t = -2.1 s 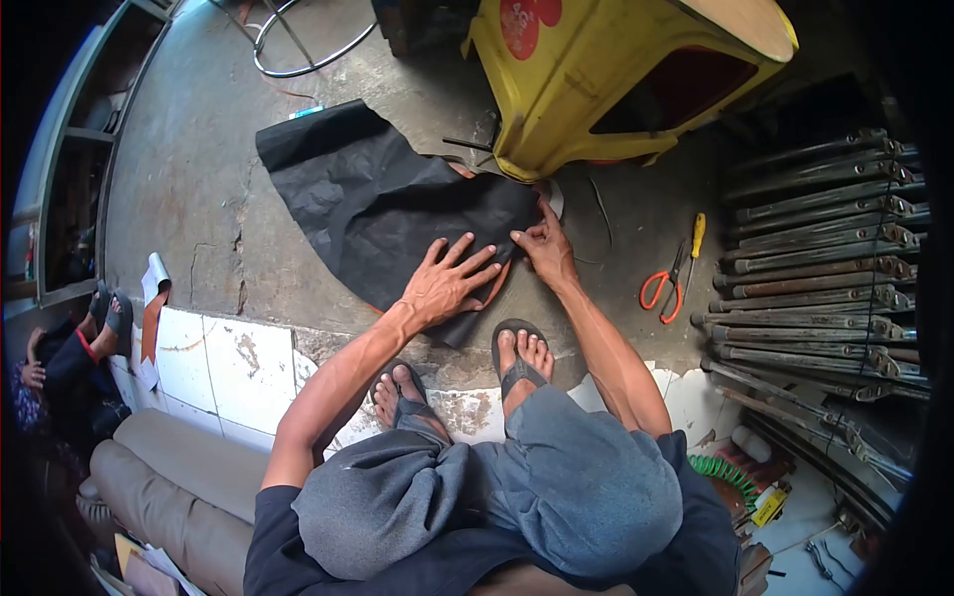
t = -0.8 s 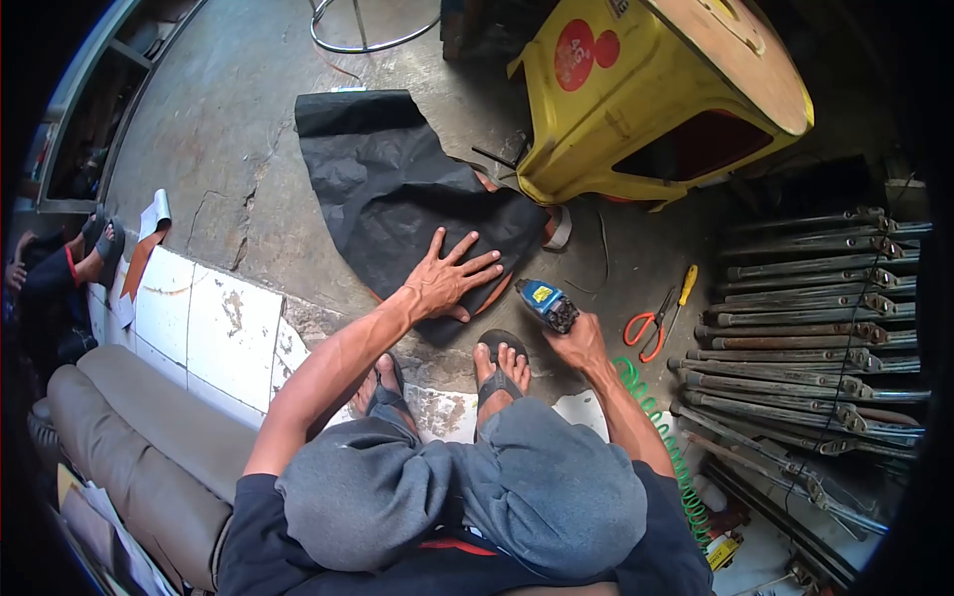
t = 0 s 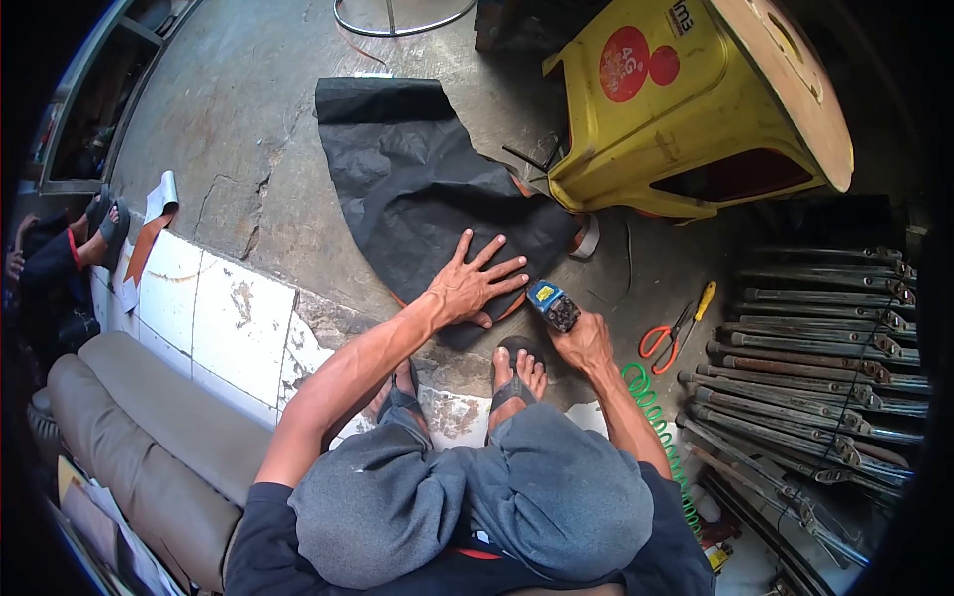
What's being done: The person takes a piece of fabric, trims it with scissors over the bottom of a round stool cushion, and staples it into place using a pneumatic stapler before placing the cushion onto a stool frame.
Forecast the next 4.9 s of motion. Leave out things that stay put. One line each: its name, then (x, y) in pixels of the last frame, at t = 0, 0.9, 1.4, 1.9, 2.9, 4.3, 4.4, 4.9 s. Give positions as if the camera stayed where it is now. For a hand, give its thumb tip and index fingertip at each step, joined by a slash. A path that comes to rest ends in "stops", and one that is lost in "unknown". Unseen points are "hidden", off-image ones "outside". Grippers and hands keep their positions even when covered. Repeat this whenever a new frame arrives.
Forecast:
black fabric sheet: (432, 209) (435, 205) (437, 202) (449, 221) (457, 275) (452, 280) (452, 282) (461, 297)
round orange-brown stool cushion: (510, 305) (510, 305) (510, 305) (510, 305) (460, 405) (461, 410) stops
blue pneumatic stapler: (553, 304) (539, 323) (527, 330) (581, 365) (593, 398) stops
orange-handled scissors: (665, 341) (665, 341) (665, 341) (665, 341) (668, 342) (552, 321) (556, 324) (569, 321)
left hand: (485, 326)/(526, 280) (478, 325)/(505, 310) (478, 324)/(500, 311) (434, 230)/(419, 197) (468, 239)/(447, 238) (471, 227)/(442, 239) (478, 231)/(450, 239) (492, 231)/(466, 255)
right hand: (551, 324)/(557, 302) (537, 342)/(546, 334) (525, 347)/(534, 339) (575, 389)/(592, 360) (660, 343)/(674, 347) (546, 336)/(552, 335) (548, 338)/(555, 335) (565, 340)/(568, 320)

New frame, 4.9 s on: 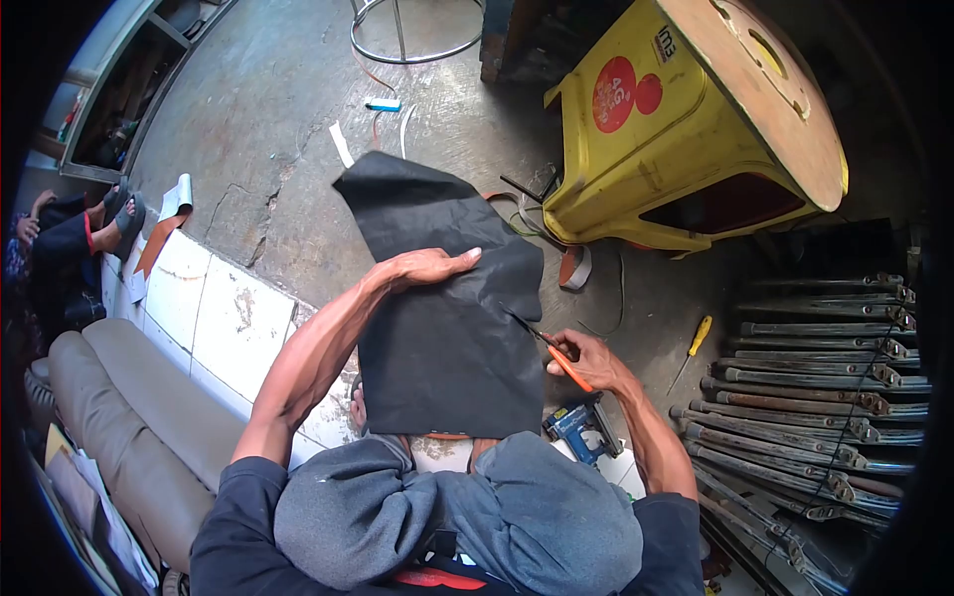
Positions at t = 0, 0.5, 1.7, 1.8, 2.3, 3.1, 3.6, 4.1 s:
black fabric sheet: (447, 320) (439, 327) (432, 371) (431, 371) (432, 375) (436, 388) stops
round orange-brown stool cushion: (440, 434) (437, 442) hidden hidden hidden (498, 345) (492, 343) (477, 335)
orange-handled scissors: (553, 350) (550, 338) (474, 324) (469, 323) (418, 327) (352, 356) (359, 351) (312, 364)
left hand: (480, 258)/(457, 280) (466, 258)/(452, 293) (462, 303)/(456, 331) (460, 307)/(455, 331) (450, 324)/(450, 333) (438, 340)/(436, 344) (449, 343)/(447, 348) (458, 341)/(455, 348)
right hand: (547, 368)/(553, 349) (549, 363)/(553, 339) (507, 341)/(521, 292) (495, 341)/(516, 291) (464, 341)/(460, 288) (409, 340)/(416, 303) (417, 351)/(417, 295) (378, 352)/(387, 299)

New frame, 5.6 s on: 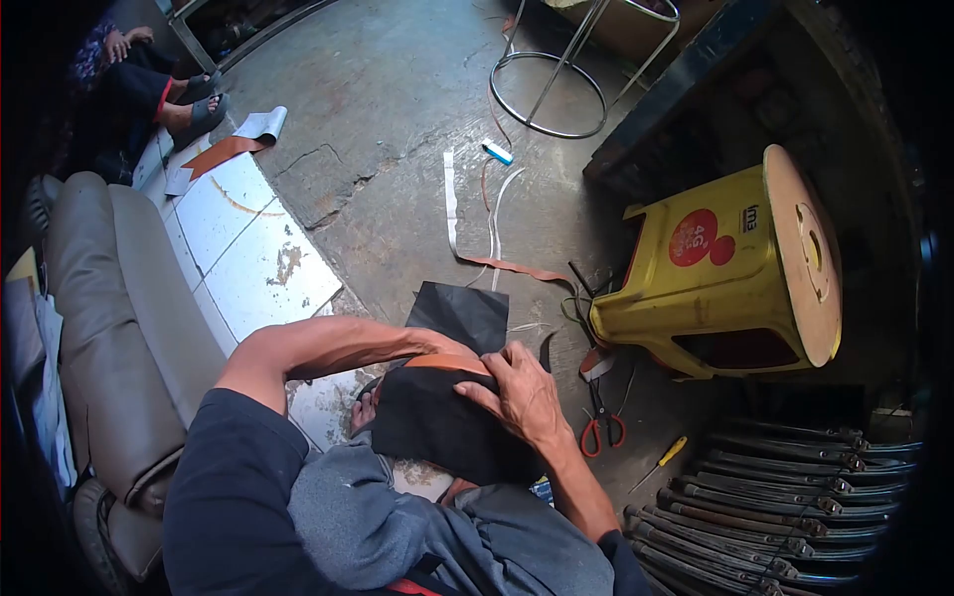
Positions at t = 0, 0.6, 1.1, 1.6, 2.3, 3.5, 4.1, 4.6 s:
black fabric sheet: (447, 420) (516, 355) (500, 299) stops
round orange-brown stool cushion: (446, 364) (445, 317) (512, 230) (513, 228) (491, 365) (533, 362) (495, 228) (496, 227)
blue pneumatic stapler: (543, 489) (543, 489) (543, 489) (543, 489) (543, 489) (551, 489) (558, 383) (556, 373)
black fabric offcut: (459, 316) (336, 95) (353, 88) stops
left hand: (473, 382)/(462, 386) (363, 204)/(340, 195) (493, 260)/(495, 224) (479, 371)/(491, 347) (469, 364)/(484, 351) (501, 377)/(527, 356) stops
right hand: (464, 385)/(490, 362) (603, 364)/(593, 365) (492, 374)/(484, 375) (504, 368)/(503, 347) (520, 369)/(512, 354) (545, 517)/(562, 506) (546, 408)/(554, 397) (546, 398)/(553, 384)

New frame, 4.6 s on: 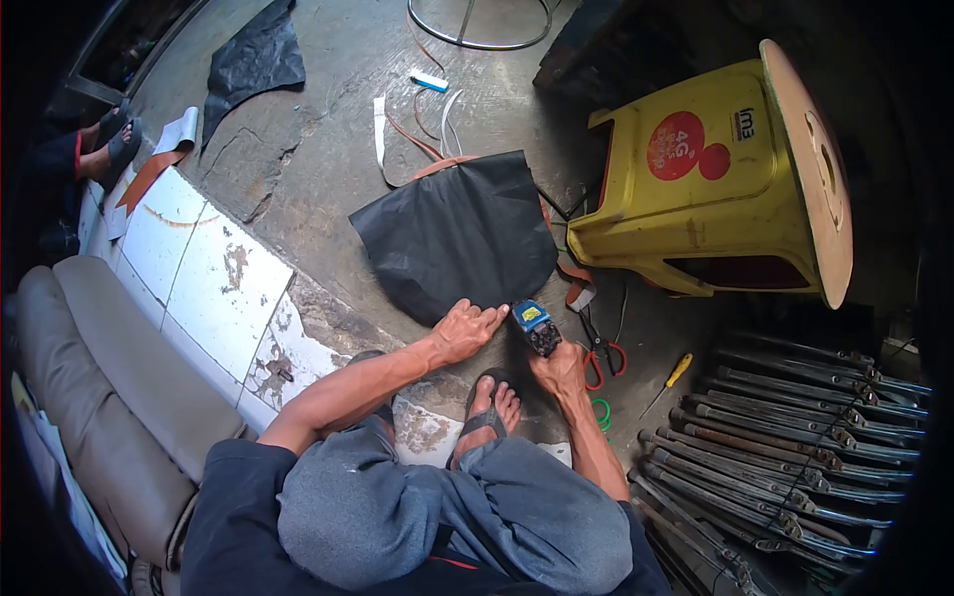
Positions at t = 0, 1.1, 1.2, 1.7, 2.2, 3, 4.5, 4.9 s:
round orange-brown stool cushion: (441, 165) (485, 318) (491, 316) (490, 316) (526, 298) (483, 322) (498, 313) (523, 296)
blue pneumatic stapler: (535, 326) (526, 339) (524, 341) (518, 343) (524, 338) (515, 348) (534, 333) (509, 343)
left hand: (485, 328)/(504, 305) (464, 322)/(481, 298) (461, 321)/(479, 302) (457, 332)/(479, 313) (475, 332)/(494, 313) (451, 335)/(463, 321) (465, 334)/(476, 320) (468, 336)/(475, 323)
right hand: (532, 346)/(538, 328) (518, 356)/(526, 358) (518, 356)/(527, 358) (513, 360)/(522, 361) (519, 353)/(528, 351) (510, 360)/(518, 363) (525, 346)/(535, 349) (506, 356)/(515, 361)

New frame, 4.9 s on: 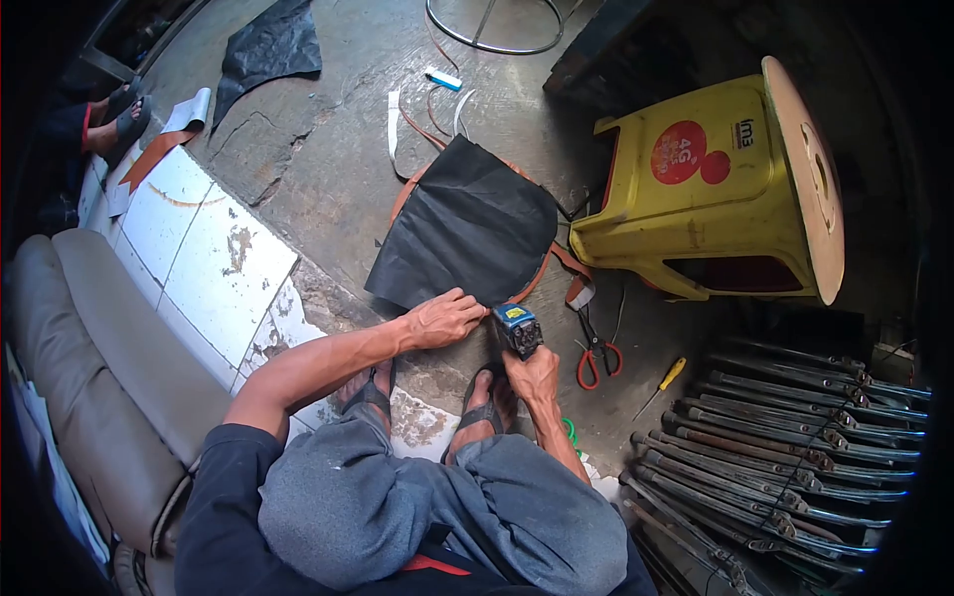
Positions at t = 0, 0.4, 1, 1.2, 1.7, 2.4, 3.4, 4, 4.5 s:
black fabric sheet: (467, 228) (468, 225) (469, 221) (468, 224) (468, 221) (467, 221) (477, 212) stops
round orange-brown stool cushion: (526, 291) (530, 282) (507, 296) (505, 297) (526, 280) (492, 300) (540, 263) (505, 288) (494, 291)
blue pneumatic stapler: (517, 329) (527, 323) (547, 306) (542, 307) (518, 321) (540, 308) (536, 303) (547, 297) (527, 306)
left hand: (470, 328)/(478, 316) (482, 320)/(493, 305) (474, 311)/(491, 293) (464, 320)/(485, 296) (467, 321)/(485, 303) (450, 310)/(468, 293) (488, 312)/(500, 291) (471, 296)/(488, 275) (461, 305)/(481, 285)
right hand: (508, 348)/(517, 355) (517, 339)/(526, 345) (534, 321)/(541, 324) (532, 324)/(539, 328) (508, 339)/(518, 344) (528, 326)/(537, 328) (528, 320)/(537, 323) (534, 315)/(543, 318) (517, 324)/(527, 328)

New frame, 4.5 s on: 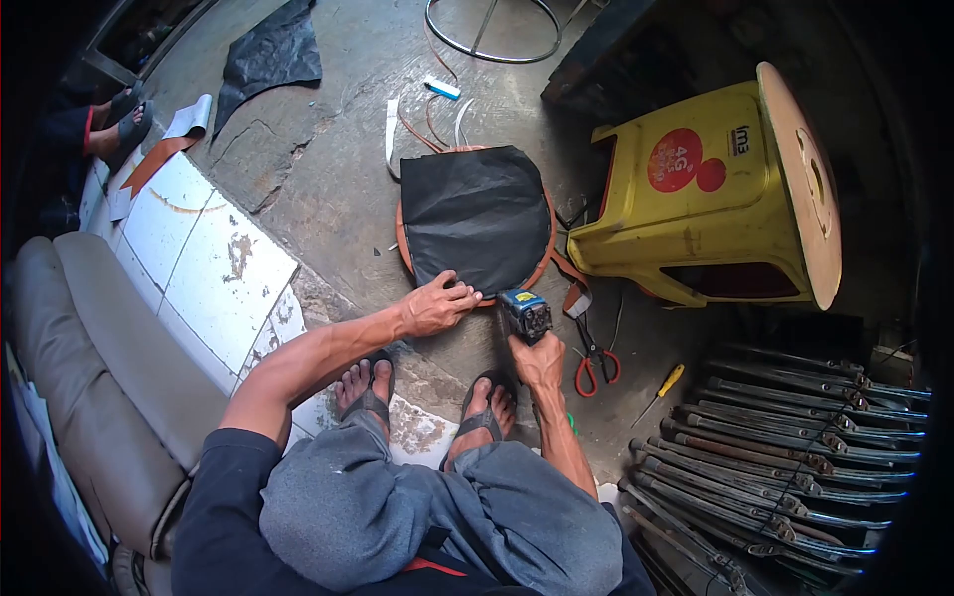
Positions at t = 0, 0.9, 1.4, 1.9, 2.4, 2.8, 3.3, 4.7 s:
round orange-brown stool cushion: (492, 299) (515, 294) (509, 297) (503, 298) (504, 298) (506, 298) (505, 297) (434, 273)
blue pneumatic stapler: (525, 314) (557, 299) (556, 300) (557, 299) (556, 299) (556, 298) (556, 299) (529, 311)
left hand: (459, 313)/(479, 294) (486, 315)/(500, 278) (469, 299)/(489, 283) (472, 293)/(487, 277) (459, 299)/(475, 283) (473, 301)/(479, 287) (473, 302)/(481, 289) (484, 316)/(491, 303)
right hand: (514, 332)/(525, 336) (544, 314)/(551, 314) (545, 314)/(552, 314) (542, 312)/(550, 315) (542, 313)/(550, 317) (542, 312)/(551, 315) (541, 313)/(550, 314) (516, 327)/(527, 333)

